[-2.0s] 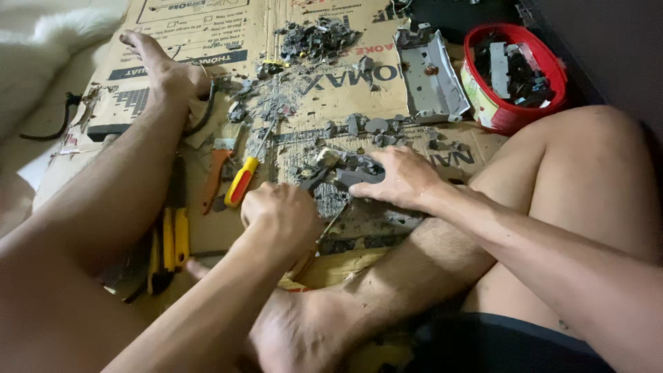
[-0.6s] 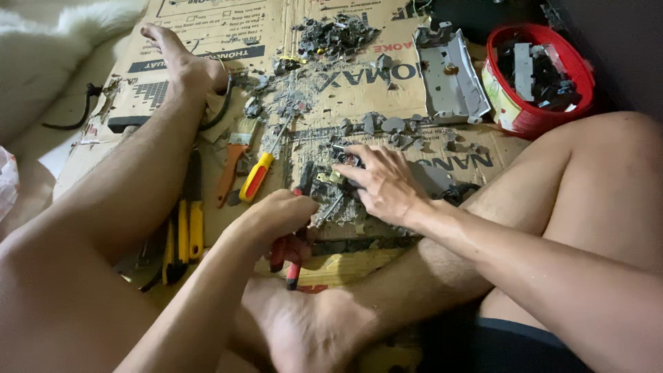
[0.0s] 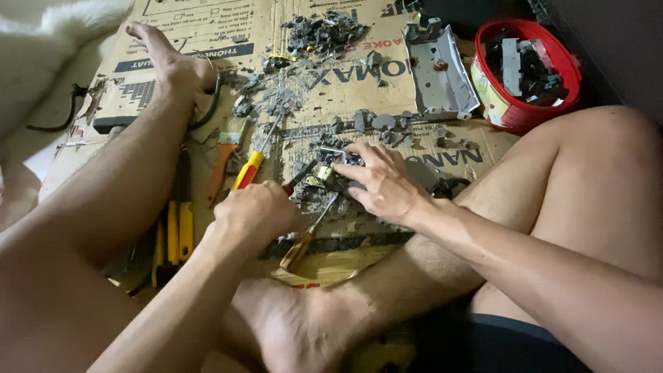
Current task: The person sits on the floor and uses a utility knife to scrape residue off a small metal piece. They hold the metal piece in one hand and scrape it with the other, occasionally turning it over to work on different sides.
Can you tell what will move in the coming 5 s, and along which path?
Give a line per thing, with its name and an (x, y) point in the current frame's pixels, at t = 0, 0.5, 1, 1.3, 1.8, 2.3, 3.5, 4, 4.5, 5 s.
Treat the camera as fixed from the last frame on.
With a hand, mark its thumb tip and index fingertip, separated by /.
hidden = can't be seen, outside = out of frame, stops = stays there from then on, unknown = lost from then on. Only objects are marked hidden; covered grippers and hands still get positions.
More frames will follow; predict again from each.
red and black pliers: (288, 189) (294, 169) (225, 163) (231, 167) (297, 175) (282, 194) (261, 204) (253, 209) stops
yellow-handled utility knife: (184, 206) (184, 206) (184, 206) (184, 206) (184, 206) (184, 206) (184, 206) (184, 206) (181, 189) (210, 154)
small metal transformer piece: (324, 173) (324, 173) hidden hidden hidden hidden (352, 205) (349, 187) (355, 181) (355, 190)
grey plastic casing with circuitry: (368, 169) (367, 173) (361, 175) (355, 176) (355, 173) (365, 175) (387, 165) stops
left hand: (281, 201)/(274, 213) (277, 162)/(269, 176) (260, 199)/(248, 196) (278, 198)/(261, 190) (273, 183)/(270, 189) (271, 204)/(274, 200) (276, 221)/(267, 217) (265, 183)/(256, 157) (209, 217)/(200, 219) (229, 171)/(224, 154)
right hand: (352, 189)/(334, 172) (373, 167)/(371, 156) (361, 197)/(366, 160) (361, 184)/(362, 160) (365, 157)/(361, 154) (351, 197)/(356, 152) (327, 217)/(328, 190) (352, 180)/(342, 182) (356, 172)/(344, 187) (347, 176)/(350, 186)

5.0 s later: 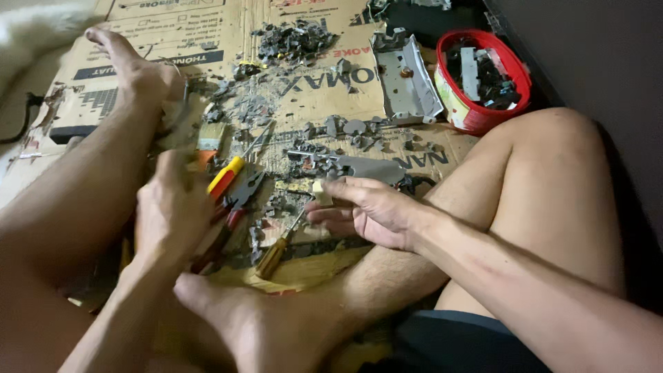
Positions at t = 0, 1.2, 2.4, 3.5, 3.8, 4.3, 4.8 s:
yellow-handled utility knife: (178, 161) (294, 212) (289, 218) (277, 226) (274, 225) (263, 227) (252, 223)
small metal transformer piece: (322, 193) (322, 195) (326, 195) (325, 195) (327, 196) (332, 194) (337, 192)
left hand: (200, 178)/(195, 161) (300, 204)/(310, 193) (309, 208)/(314, 188) (296, 200)/(309, 196) (290, 200)/(301, 199) (279, 196)/(288, 194) (262, 198)/(268, 197)
right hand: (320, 181)/(324, 190) (322, 185)/(318, 196) (329, 182)/(321, 193) (318, 197)/(323, 196) (318, 196)/(324, 192) (332, 198)/(323, 182) (347, 189)/(336, 183)

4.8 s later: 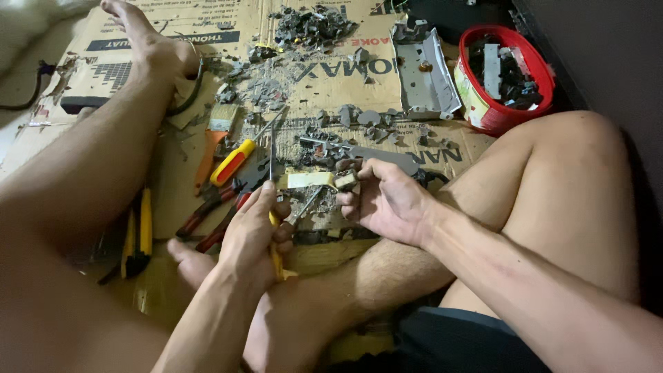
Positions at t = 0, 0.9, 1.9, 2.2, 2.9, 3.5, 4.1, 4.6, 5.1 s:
yellow-handled utility knife: (273, 197) (243, 195) (311, 197) (309, 197) (291, 196) (305, 195) (318, 194) (325, 193) (319, 194)
small metal transformer piece: (346, 180) (335, 188) (339, 178) (337, 183) (342, 187) (340, 176) (337, 188) (336, 182) (339, 175)
pale yellow tape strip: (309, 179) (284, 177) (320, 178) (324, 179) (311, 174) (250, 181) stops
left hand: (270, 182)/(275, 182) (237, 177)/(244, 175) (312, 189)/(328, 189) (311, 187)/(324, 193) (288, 184)/(303, 178) (304, 186)/(315, 179) (314, 189)/(321, 179) (320, 191)/(319, 176) (318, 194)/(316, 178)
right hand: (357, 178)/(346, 171) (341, 173)/(335, 183) (344, 171)/(334, 178) (344, 170)/(336, 178) (340, 170)/(342, 178) (341, 165)/(335, 171) (341, 182)/(332, 181) (342, 173)/(334, 170) (348, 160)/(330, 179)

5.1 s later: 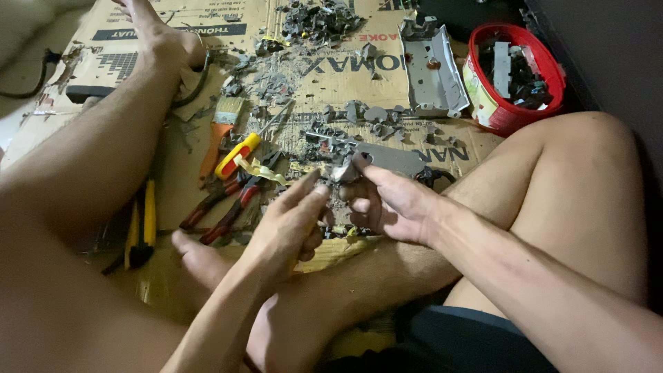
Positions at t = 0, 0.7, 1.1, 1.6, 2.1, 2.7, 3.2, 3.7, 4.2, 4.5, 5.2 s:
yellow-handled utility knife: (324, 190) (330, 189) (328, 189) (331, 190) (327, 186) (323, 191) (327, 189) (288, 201) (320, 204) stops
left hand: (324, 189)/(321, 174) (332, 190)/(328, 175) (331, 189)/(329, 174) (332, 192)/(328, 173) (326, 186)/(326, 176) (326, 186)/(326, 175) (328, 188)/(329, 175) (299, 177)/(292, 170) (329, 189)/(326, 171) (325, 186)/(320, 168) (331, 192)/(317, 169)
right hand: (355, 156)/(336, 175) (354, 178)/(336, 178) (356, 178)/(340, 169) (353, 176)/(343, 168) (345, 171)/(340, 164) (344, 163)/(343, 166) (342, 164)/(344, 166) (355, 161)/(350, 167) (345, 174)/(341, 170) (344, 181)/(341, 168) (349, 174)/(340, 172)

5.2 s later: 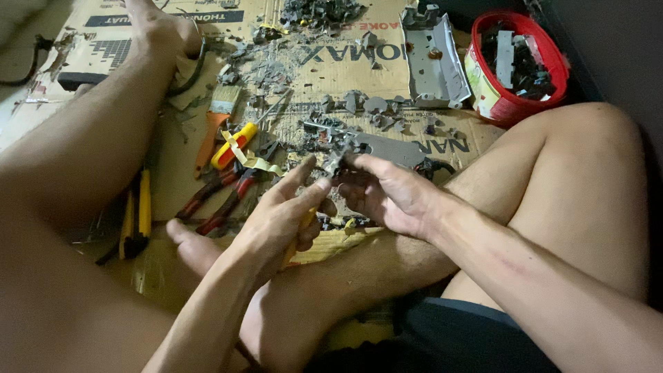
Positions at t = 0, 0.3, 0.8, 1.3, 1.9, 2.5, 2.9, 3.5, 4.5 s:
small metal transformer piece: (336, 165) (334, 169) (337, 172) (342, 173) (342, 173) (342, 172) (345, 171) (347, 173) (343, 168)
left hand: (329, 181)/(315, 158) (327, 181)/(319, 155) (321, 181)/(322, 167) (326, 181)/(325, 161) (328, 180)/(327, 164) (328, 181)/(327, 171) (331, 184)/(333, 170) (328, 182)/(335, 170) (321, 175)/(327, 166)
right hand: (348, 164)/(338, 163) (342, 164)/(331, 165) (344, 170)/(336, 171) (346, 166)/(337, 173) (341, 160)/(330, 177) (352, 172)/(339, 170) (349, 169)/(334, 171) (351, 170)/(339, 171) (348, 161)/(338, 167)

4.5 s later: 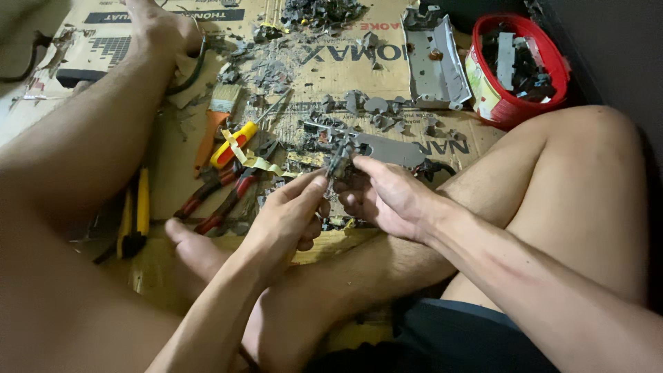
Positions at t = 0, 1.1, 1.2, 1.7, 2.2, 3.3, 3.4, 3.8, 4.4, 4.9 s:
left hand: (321, 176)/(327, 167) (318, 177)/(332, 176) (312, 168)/(333, 191) (313, 175)/(327, 178) (319, 175)/(330, 167) (327, 179)/(324, 162) stops
right hand: (349, 162)/(338, 168) (339, 166)/(332, 173) (338, 163)/(331, 171) (345, 165)/(336, 167) (332, 166)/(337, 164) (346, 154)/(336, 168) (346, 154)/(335, 169) (347, 157)/(335, 166) (345, 157)/(337, 164) (351, 154)/(339, 166)

